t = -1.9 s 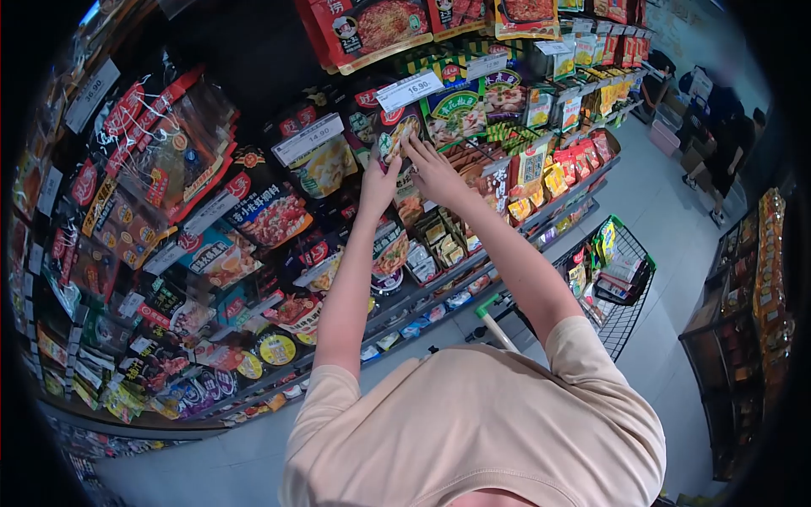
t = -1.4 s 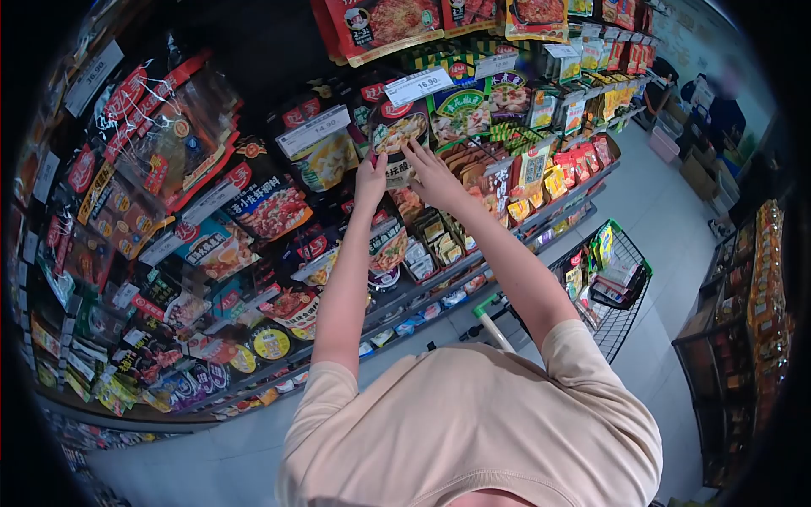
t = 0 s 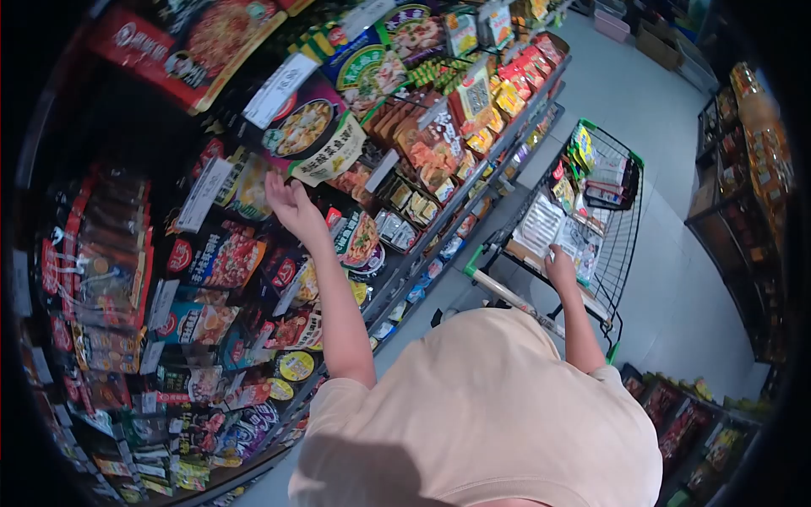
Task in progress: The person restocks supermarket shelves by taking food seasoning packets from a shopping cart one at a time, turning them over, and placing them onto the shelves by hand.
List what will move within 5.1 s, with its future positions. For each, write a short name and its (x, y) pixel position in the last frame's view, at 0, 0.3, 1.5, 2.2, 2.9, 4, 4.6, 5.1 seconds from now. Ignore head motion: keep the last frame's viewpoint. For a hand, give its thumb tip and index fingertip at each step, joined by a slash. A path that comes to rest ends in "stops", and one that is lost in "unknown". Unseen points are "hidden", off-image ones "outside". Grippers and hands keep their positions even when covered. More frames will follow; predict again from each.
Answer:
purple seasoning pouch with yellow label: (564, 191) (564, 191) (564, 191) (565, 187) (571, 183) (540, 185) (456, 220) (408, 268)
black wire shopping cart with green corners: (570, 228) (570, 228) (596, 203) (581, 193) (584, 196) (567, 222) stops
left hand: (296, 182)/(271, 174) (476, 227)/(475, 208) (489, 250)/(498, 243) (492, 251)/(499, 242) (491, 252)/(497, 243) (466, 207)/(502, 204) (433, 245)/(453, 238) (389, 264)/(427, 259)
right hand: (548, 255)/(551, 245) (545, 265)/(546, 263) (556, 218)/(561, 222) (551, 185)/(555, 187) (574, 189)/(575, 193) (595, 159)/(581, 149) (445, 195)/(449, 200) (380, 263)/(372, 235)

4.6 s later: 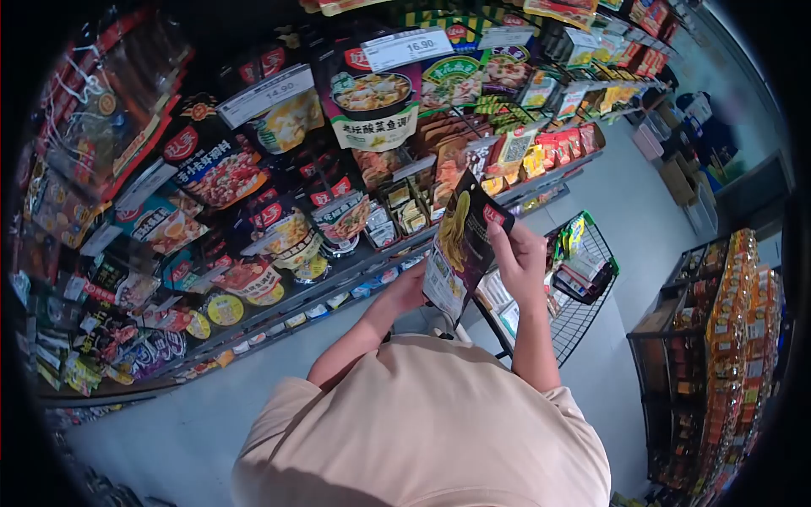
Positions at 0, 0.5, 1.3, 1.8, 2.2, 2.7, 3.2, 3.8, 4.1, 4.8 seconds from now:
purple seasoning pouch with yellow label: (464, 247) (399, 270) (403, 241) (380, 222) (336, 201) (299, 172) (300, 160) (293, 162) stops
left hand: (431, 259)/(451, 261) (394, 259)/(428, 271) (392, 256)/(429, 258) (333, 261)/(380, 247) (291, 271)/(337, 237) (268, 244)/(301, 212) (260, 230)/(294, 199) stops
right hand: (492, 226)/(490, 232) (407, 257)/(409, 227) (436, 201)/(427, 205) (419, 180)/(408, 185) (363, 149)/(356, 155) (314, 97)/(316, 95) (316, 83)/(318, 80) (311, 138)/(343, 83) (283, 164)/(280, 113) (267, 154)/(264, 106)

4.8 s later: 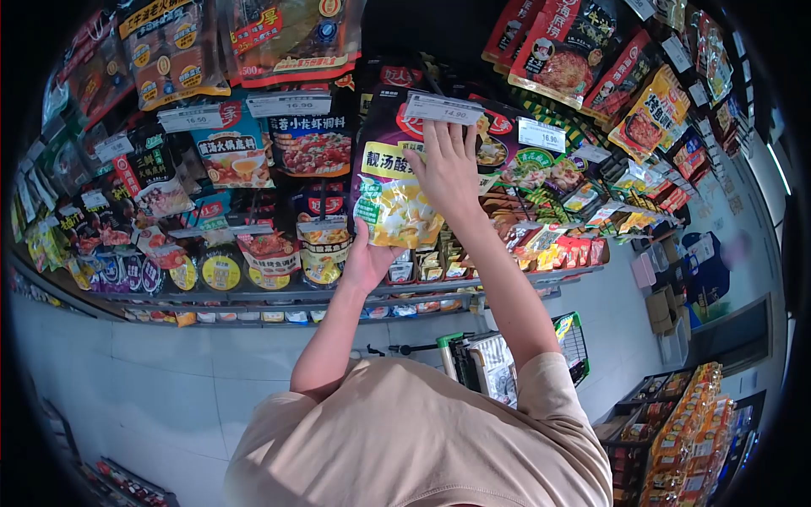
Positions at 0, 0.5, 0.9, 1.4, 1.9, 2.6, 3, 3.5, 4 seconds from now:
purple seasoning pouch with yellow label: (405, 169) (404, 171) (404, 171) (400, 164) (395, 150) (392, 129) (397, 136) stops
black wire shopping cart with green corners: (522, 359) (522, 359) (522, 359) (522, 359) (522, 359) (522, 359) (522, 359) (522, 359) (538, 379)
left hand: (357, 216)/(391, 203) (358, 218)/(392, 207) (360, 221)/(394, 207) (357, 210)/(384, 199) (358, 196)/(371, 189) (388, 216)/(403, 204) (448, 267)/(465, 264) (480, 333)/(480, 326) (476, 339)/(475, 331)
right hand: (407, 153)/(430, 116) (407, 153)/(431, 115) (411, 150)/(428, 116) (412, 145)/(426, 116) (405, 131)/(418, 104) (406, 135)/(415, 109) (454, 200)/(457, 186) (517, 379)/(516, 378) (501, 394)/(498, 398)

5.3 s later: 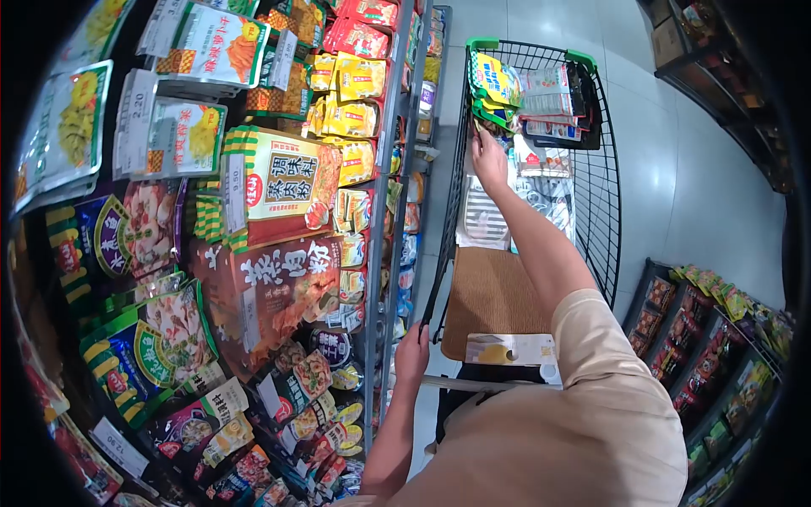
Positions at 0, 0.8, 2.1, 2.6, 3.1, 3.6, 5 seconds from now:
purple seasoning pouch with yellow label: (483, 137) (537, 393) (307, 475) (339, 478) (318, 468) (334, 490) (347, 485)
black wire shopping cart with green corners: (526, 200) (535, 306) (465, 448) stops
left hand: (426, 328)/(422, 321) (431, 343)/(416, 326) (336, 475)/(332, 458) (338, 457)/(343, 450) (317, 497)/(317, 479) outside/(319, 491) (363, 499)/outside
right hand: (475, 139)/(479, 140) (615, 470)/(609, 461) outside outside outside/(272, 501) outside outside

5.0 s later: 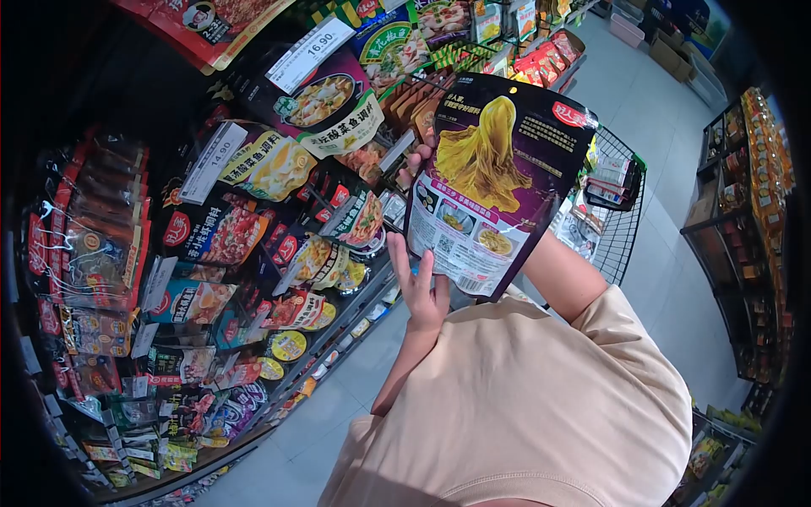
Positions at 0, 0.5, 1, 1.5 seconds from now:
purple seasoning pouch with yellow label: (495, 184) (492, 196) (386, 198) (367, 205)
left hand: (432, 269)/(426, 249) (437, 265)/(430, 246) (381, 262)/(370, 241) (371, 274)/(361, 257)
right hand: (463, 138)/(440, 150) (477, 139)/(457, 146) (452, 160)/(446, 172) (406, 160)/(402, 162)

